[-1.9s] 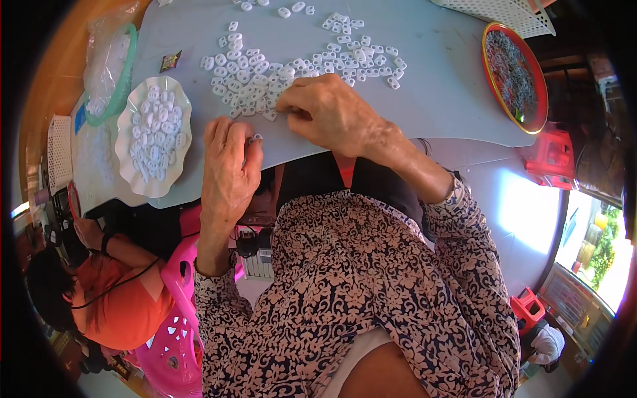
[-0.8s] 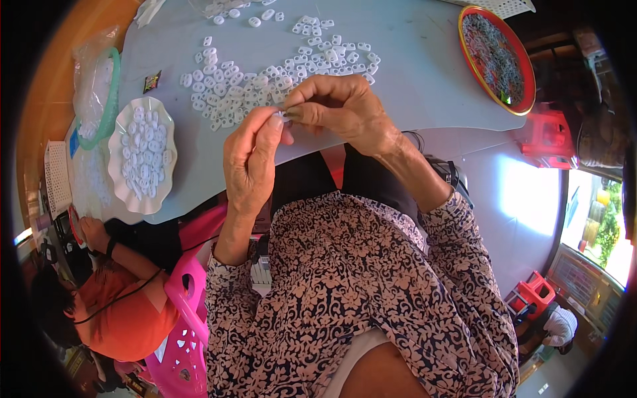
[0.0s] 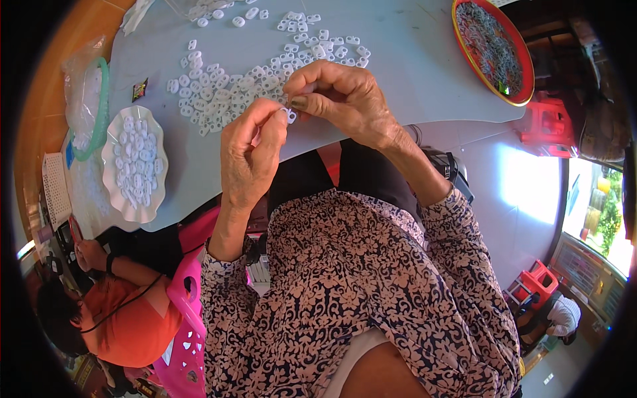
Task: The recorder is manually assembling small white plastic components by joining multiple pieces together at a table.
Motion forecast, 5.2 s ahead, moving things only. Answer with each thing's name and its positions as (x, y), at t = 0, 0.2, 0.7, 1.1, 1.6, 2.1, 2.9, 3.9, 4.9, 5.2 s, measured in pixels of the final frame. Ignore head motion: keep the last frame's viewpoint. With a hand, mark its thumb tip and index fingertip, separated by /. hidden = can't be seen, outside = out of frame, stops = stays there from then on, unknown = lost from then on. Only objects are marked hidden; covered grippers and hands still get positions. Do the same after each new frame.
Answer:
small white plastic insert with holes: (290, 115) (289, 114) (294, 115) (295, 120) (292, 123) (297, 125) (299, 123) (293, 118) (298, 125) (299, 124)
left hand: (280, 113)/(283, 117) (281, 113)/(282, 117) (293, 114)/(286, 121) (292, 116)/(289, 126) (287, 119)/(284, 129) (291, 123)/(287, 129) (294, 120)/(291, 126) (284, 116)/(287, 125) (292, 119)/(291, 123) (294, 122)/(293, 129)
right hand: (299, 101)/(288, 92) (300, 100)/(291, 89) (301, 105)/(294, 96) (300, 111)/(298, 108) (299, 112)/(291, 102) (300, 111)/(294, 99) (303, 107)/(295, 94) (301, 109)/(288, 103) (304, 111)/(298, 105) (301, 112)/(303, 112)

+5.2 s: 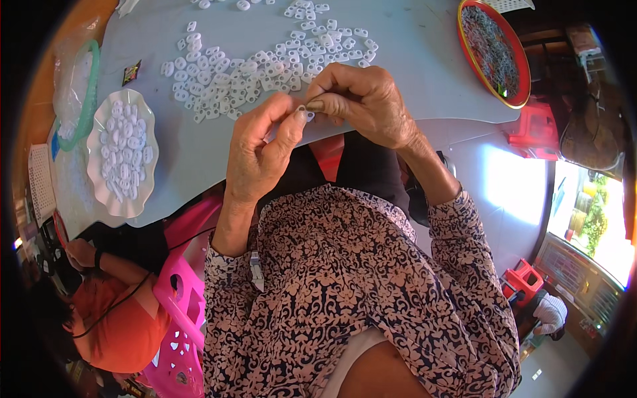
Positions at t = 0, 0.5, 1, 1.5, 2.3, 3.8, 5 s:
small white plastic insert with holes: (308, 114) (303, 108) (299, 108) (298, 104) (295, 106) (302, 109) (304, 110)
left hand: (303, 111)/(299, 119) (299, 110)/(296, 113) (300, 109)/(296, 117) (294, 105)/(295, 110) (291, 105)/(295, 111) (297, 110)/(298, 117) (298, 110)/(300, 119)
right hand: (311, 102)/(311, 102) (309, 96)/(304, 97) (305, 95)/(309, 97) (304, 90)/(304, 97) (323, 71)/(326, 81) (306, 92)/(300, 80) (302, 91)/(292, 78)

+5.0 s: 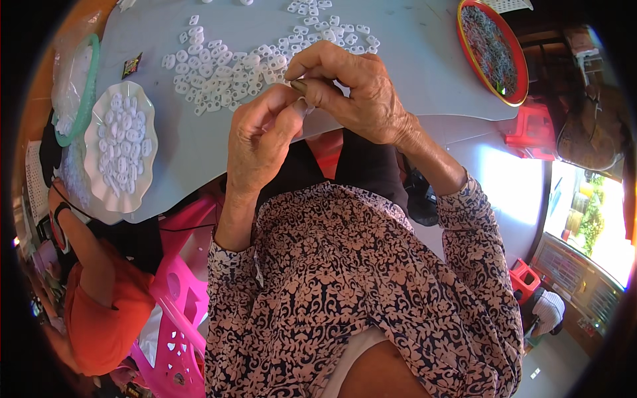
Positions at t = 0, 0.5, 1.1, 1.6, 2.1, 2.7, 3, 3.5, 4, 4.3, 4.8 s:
small white plastic insert with holes: (306, 104) (297, 104) (299, 102) (300, 106) (311, 102) (319, 107) (309, 104) (307, 100) (305, 99) (314, 99) (318, 100)
left hand: (300, 105)/(302, 113) (292, 101)/(297, 107) (295, 101)/(298, 108) (292, 107)/(299, 109) (310, 103)/(311, 99) (315, 110)/(316, 102) (305, 106)/(311, 103) (298, 99)/(308, 102) (297, 95)/(306, 102) (308, 97)/(314, 108) (311, 96)/(315, 109)
right hand: (305, 86)/(295, 72) (307, 84)/(299, 69) (332, 47)/(319, 40) (332, 38)/(320, 34) (326, 60)/(314, 51) (321, 84)/(310, 76) (319, 94)/(306, 84) (316, 98)/(306, 90) (320, 87)/(315, 85) (327, 83)/(322, 79) (328, 88)/(326, 75)

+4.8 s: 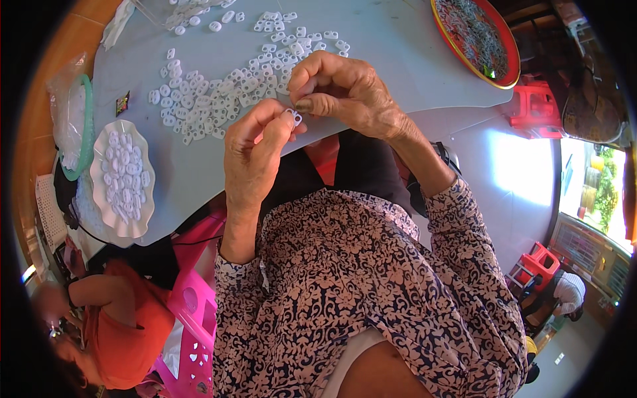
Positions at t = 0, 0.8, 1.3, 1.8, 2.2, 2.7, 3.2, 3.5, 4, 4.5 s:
small white plastic insert with holes: (295, 116) (297, 116) (301, 116) (297, 113) (296, 107) (292, 105) (290, 98) (303, 89) (298, 89) (294, 91)
left hand: (287, 115)/(293, 126) (289, 114)/(298, 119) (295, 117)/(298, 120) (294, 113)/(292, 121) (291, 108)/(289, 115) (289, 106)/(290, 112) (289, 105)/(292, 102) (245, 95)/(242, 88) (193, 30)/(194, 26) (210, 32)/(201, 37)
right hand: (301, 104)/(297, 92) (300, 105)/(297, 100) (301, 101)/(300, 96) (296, 101)/(298, 101) (296, 87)/(297, 92) (296, 95)/(294, 95) (300, 97)/(299, 92) (312, 87)/(312, 90) (303, 89)/(299, 86) (301, 96)/(297, 92)

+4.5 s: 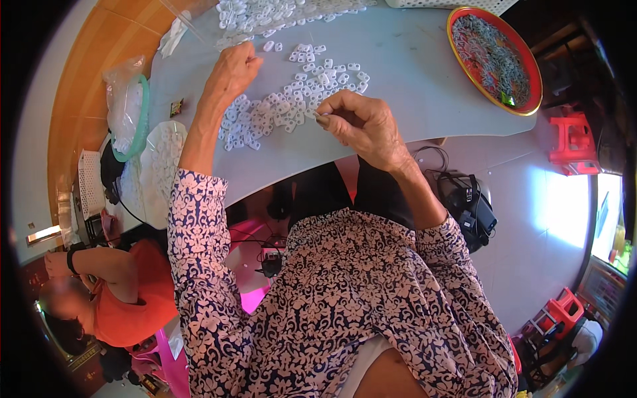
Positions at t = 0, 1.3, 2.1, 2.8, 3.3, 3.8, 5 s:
small white plastic insert with holes: (318, 115) (331, 102) (330, 99) (328, 104) (330, 107) (334, 106) (335, 114)
white oval plastic shell: hidden (322, 90) (328, 92) (327, 97) (328, 102) (332, 104) (334, 111)
left hand: (256, 59)/(248, 61) (308, 86)/(314, 80) (323, 94)/(321, 103) (319, 97)/(317, 108) (318, 97)/(317, 111) (319, 100)/(319, 112) (323, 104)/(322, 115)
right hand: (323, 120)/(322, 117) (334, 104)/(333, 86) (337, 102)/(334, 83) (336, 109)/(329, 88) (328, 116)/(324, 90) (330, 116)/(328, 97) (331, 122)/(332, 105)

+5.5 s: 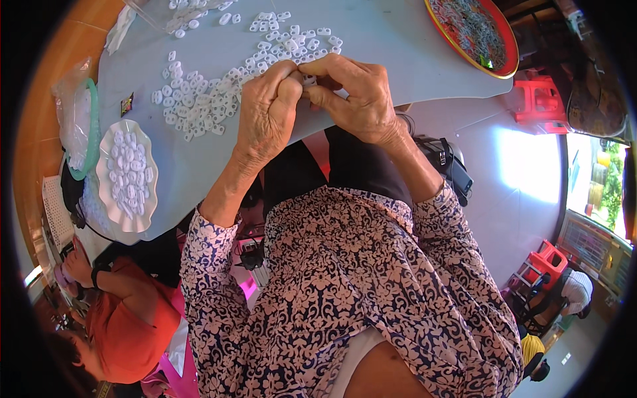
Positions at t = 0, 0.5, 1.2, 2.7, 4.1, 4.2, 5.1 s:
left hand: (297, 73)/(296, 88) (294, 64)/(294, 78) (294, 65)/(294, 80) (296, 68)/(300, 86) (292, 78)/(301, 86) (294, 79)/(303, 84) (318, 98)/(315, 97)
right hand: (305, 91)/(308, 72) (314, 79)/(307, 68) (309, 79)/(303, 62) (317, 65)/(303, 66) outside outside outside

